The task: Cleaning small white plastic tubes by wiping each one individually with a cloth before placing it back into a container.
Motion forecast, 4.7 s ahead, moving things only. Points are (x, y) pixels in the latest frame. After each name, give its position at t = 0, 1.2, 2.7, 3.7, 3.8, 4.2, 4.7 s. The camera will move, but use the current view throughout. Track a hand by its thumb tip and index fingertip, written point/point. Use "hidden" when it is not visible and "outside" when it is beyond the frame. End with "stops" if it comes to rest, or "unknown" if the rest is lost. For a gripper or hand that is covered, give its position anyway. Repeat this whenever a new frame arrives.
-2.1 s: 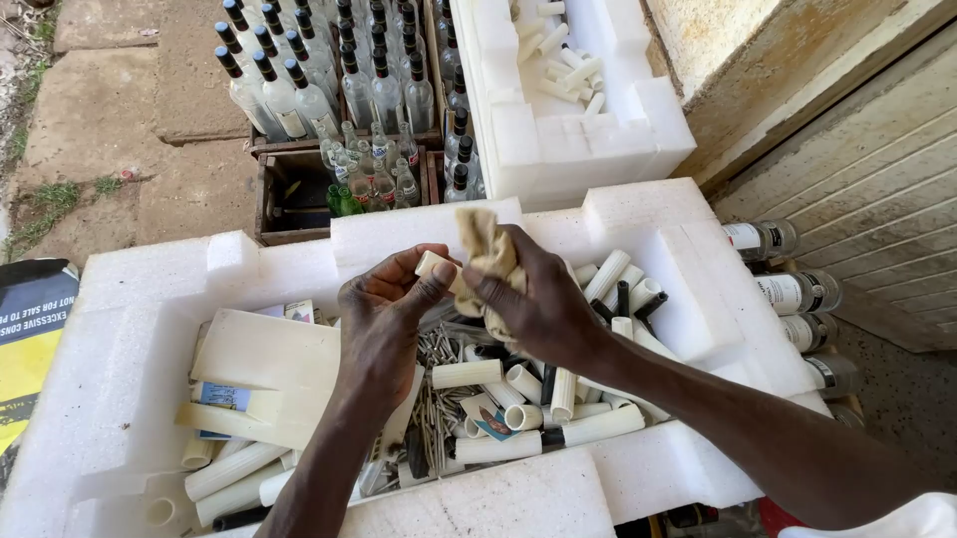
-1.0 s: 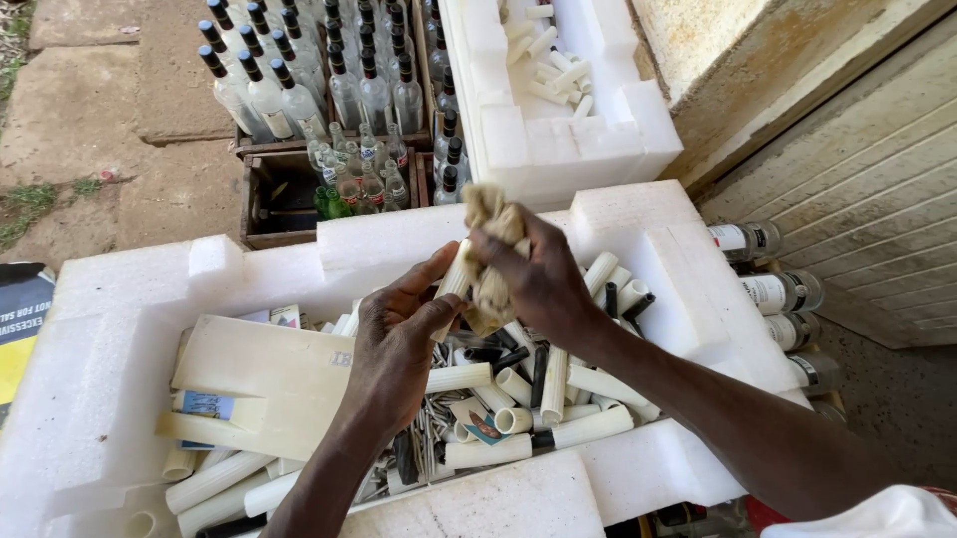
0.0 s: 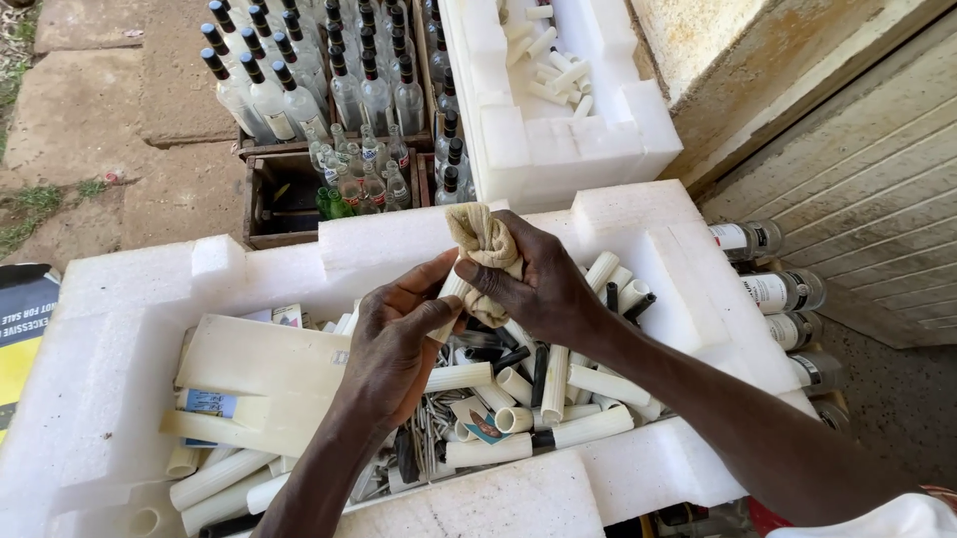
beige cloth: (483, 254) (619, 105) (487, 279) (523, 281) (535, 268) (521, 290) (526, 264)
white ribbed plastic tube: (450, 299) (593, 80) (576, 103) stops
white ribbed plastic tube: (562, 289) (562, 289) (458, 306) (472, 290) (473, 294) (473, 304) (449, 293)
left hand: (463, 305)/(464, 246) (465, 296)/(460, 271) (492, 335)/(475, 274) (464, 282)/(483, 311) (495, 310)/(477, 271) (498, 313)/(468, 269) (429, 265)/(433, 297)
right hand: (459, 260)/(463, 257) (611, 76)/(619, 81) (454, 307)/(461, 284) (492, 297)/(495, 305) (503, 260)/(500, 278) (485, 295)/(491, 307) (496, 281)/(504, 281)

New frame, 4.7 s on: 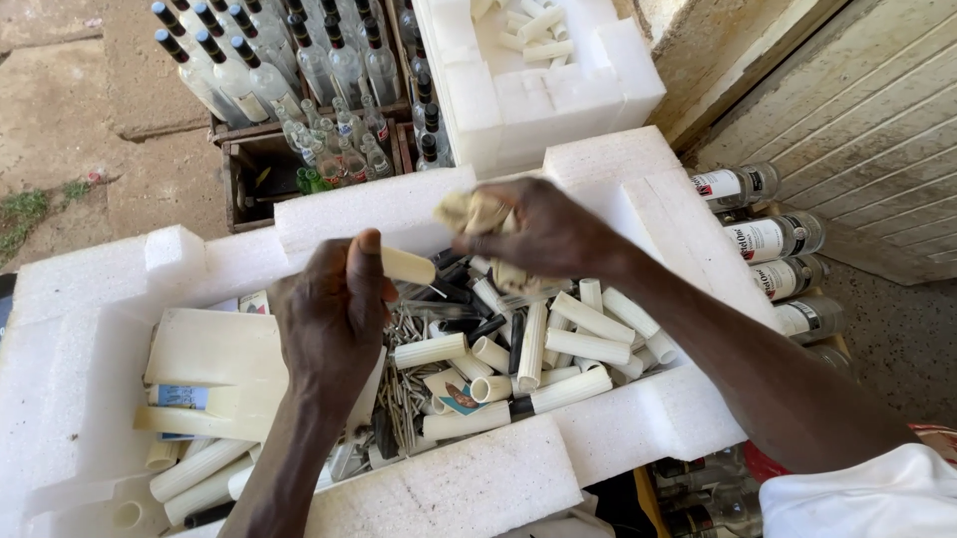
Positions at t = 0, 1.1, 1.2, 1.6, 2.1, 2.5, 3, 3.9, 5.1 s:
beige cloth: (484, 227) (398, 223) (375, 242) (428, 218) (420, 255) (365, 294) (398, 234) (380, 267) (370, 267)
white ribbed plastic tube: (398, 265) (406, 298) (396, 301) (399, 281) (372, 273) (374, 269) (366, 280) (362, 295) hidden
left hand: (373, 236)/(388, 270) (385, 240)/(425, 268) (390, 247)/(414, 265) (360, 230)/(412, 226) (359, 236)/(379, 246) (338, 240)/(384, 234) (316, 231)/(384, 233) (348, 230)/(386, 230) (305, 235)/(395, 229)
right hand: (453, 247)/(464, 247) (391, 248)/(393, 225) (382, 267)/(375, 237) (419, 225)/(418, 192) (411, 236)/(387, 208) (362, 334)/(345, 318) (389, 255)/(368, 234) (370, 303)/(352, 280) (367, 305)/(354, 285)

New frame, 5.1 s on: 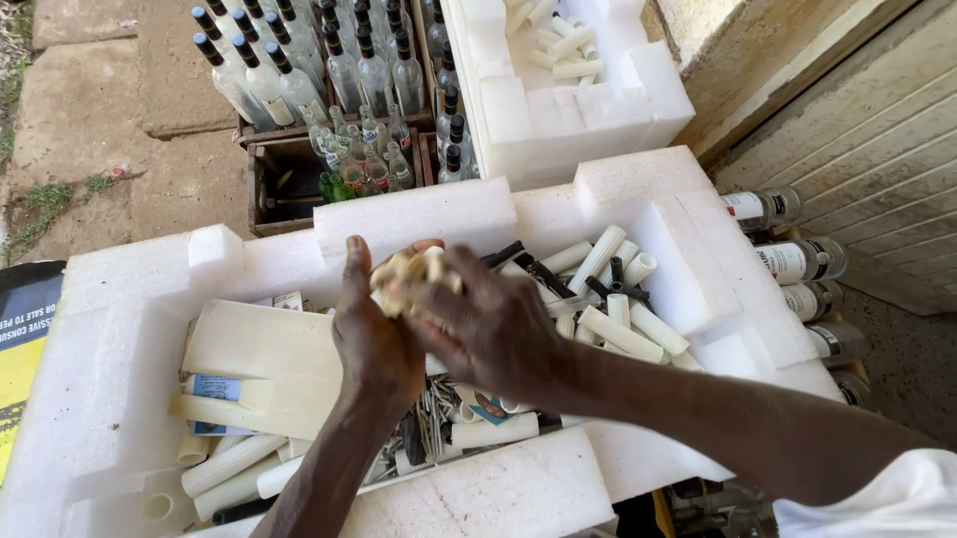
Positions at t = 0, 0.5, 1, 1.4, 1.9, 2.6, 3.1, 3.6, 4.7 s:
beige cloth: (414, 278) (478, 264) (461, 259) (470, 245) (497, 230) (448, 258) (548, 209) (517, 252) hidden
white ribbed plastic tube: hidden (430, 268) (417, 266) (412, 261) (466, 265) (442, 249) (425, 238) (448, 229) hidden
left hand: (351, 244)/(434, 242) (377, 242)/(441, 238) (374, 246)/(456, 243) (330, 240)/(431, 229) (444, 263)/(449, 230) (400, 248)/(424, 218) (353, 232)/(435, 207) (383, 239)/(440, 238) (471, 352)/(475, 337)
right hand: (409, 315)/(398, 295) (457, 239)/(445, 224) (435, 278)/(428, 253) (441, 276)/(437, 233) (480, 260)/(457, 222) (440, 295)/(406, 243) (542, 147)/(520, 167) (476, 252)/(472, 220) (616, 254)/(605, 256)

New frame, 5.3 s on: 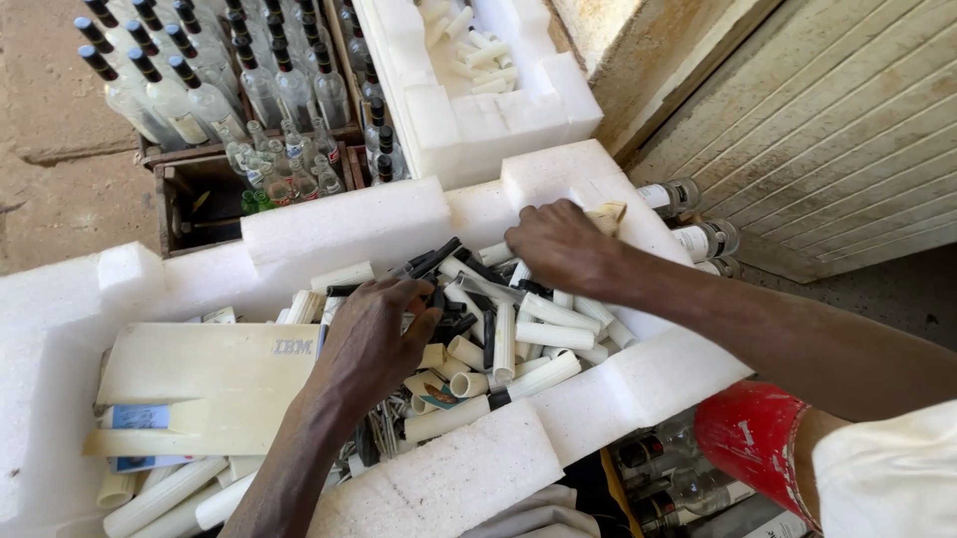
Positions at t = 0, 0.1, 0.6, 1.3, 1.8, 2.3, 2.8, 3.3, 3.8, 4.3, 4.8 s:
beige cloth: (606, 218) (617, 211) (471, 273) (348, 253) (374, 233) (440, 177) (328, 257) (332, 204) (377, 208) (335, 279) (318, 277)
white ribbed plastic tube: (520, 273) (511, 262) (338, 274) (323, 296) (341, 281) (346, 254) (336, 288) (336, 280) (334, 260) (337, 257) (339, 254)
left hand: (432, 311)/(433, 289) (435, 311)/(437, 288) (455, 283)/(441, 235) (312, 261)/(306, 293) (318, 251)/(335, 244) (337, 248)/(355, 218) (317, 249)/(342, 238) (330, 253)/(335, 254) (343, 243)/(371, 229) (315, 259)/(329, 270) (284, 246)/(331, 231)
right hand: (530, 251)/(525, 254) (540, 251)/(528, 236) (429, 295)/(406, 282) (342, 289)/(321, 215) (361, 245)/(351, 214) (418, 162)/(431, 148) (332, 310)/(331, 226) (347, 259)/(335, 227) (376, 213)/(365, 192) (335, 384)/(317, 292) (321, 360)/(317, 317)

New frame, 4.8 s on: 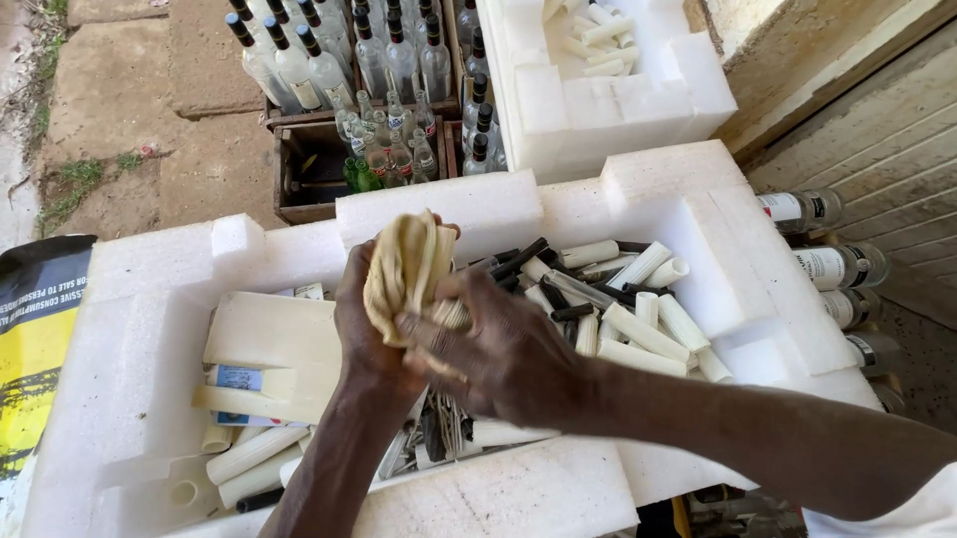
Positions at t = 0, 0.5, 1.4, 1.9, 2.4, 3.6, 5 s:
beige cloth: (413, 278) (493, 238) (459, 254) (569, 195) (445, 276) (451, 312) (471, 272)
white ribbed plastic tube: (444, 280) (445, 275) (430, 294) (446, 282) hidden (447, 249) (434, 301)
left hand: (382, 237)/(428, 227) (443, 262)/(454, 218) (384, 234)/(446, 230) (441, 243)/(458, 217) (422, 242)/(451, 238) (431, 248)/(457, 224) (432, 248)/(450, 230)
right hand: (405, 361)/(407, 319) (468, 234)/(480, 170) (458, 265)/(461, 230) (570, 150)/(577, 166) (429, 311)/(442, 242) (441, 345)/(436, 284) (461, 288)/(470, 233)

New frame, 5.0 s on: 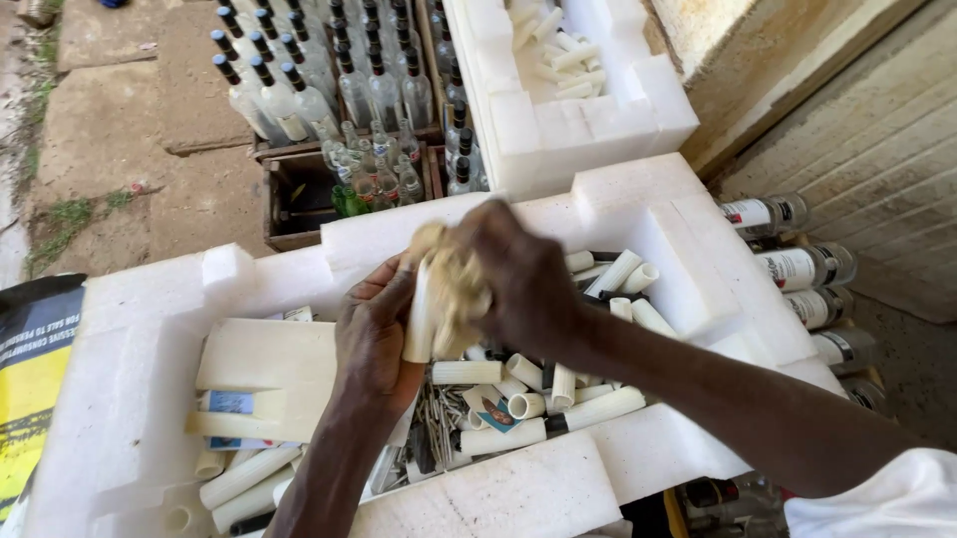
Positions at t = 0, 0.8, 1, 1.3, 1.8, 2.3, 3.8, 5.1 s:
beige cloth: (453, 284) (552, 324) (555, 287) (630, 130) (665, 56) (721, 248) (430, 256) (531, 165)
white ribbed plastic tube: (420, 314) (455, 304) (462, 270) (594, 77) hidden hidden hidden hidden
white ribbed plastic tube: (615, 273) (615, 273) (615, 273) (615, 273) (615, 273) hidden (420, 311) (397, 272)
left hand: (415, 263)/(433, 246) (460, 266)/(457, 289) (437, 263)/(442, 274) (474, 286)/(475, 279) (495, 314)/(492, 299) (499, 316)/(499, 295) (368, 248)/(424, 248) (316, 248)/(401, 222)
right hand: (445, 300)/(450, 247) (478, 303)/(467, 305) (492, 260)/(488, 266) (621, 70)/(625, 83) outside/(657, 6) (623, 278)/(622, 279) (427, 290)/(422, 240) (545, 175)/(546, 126)

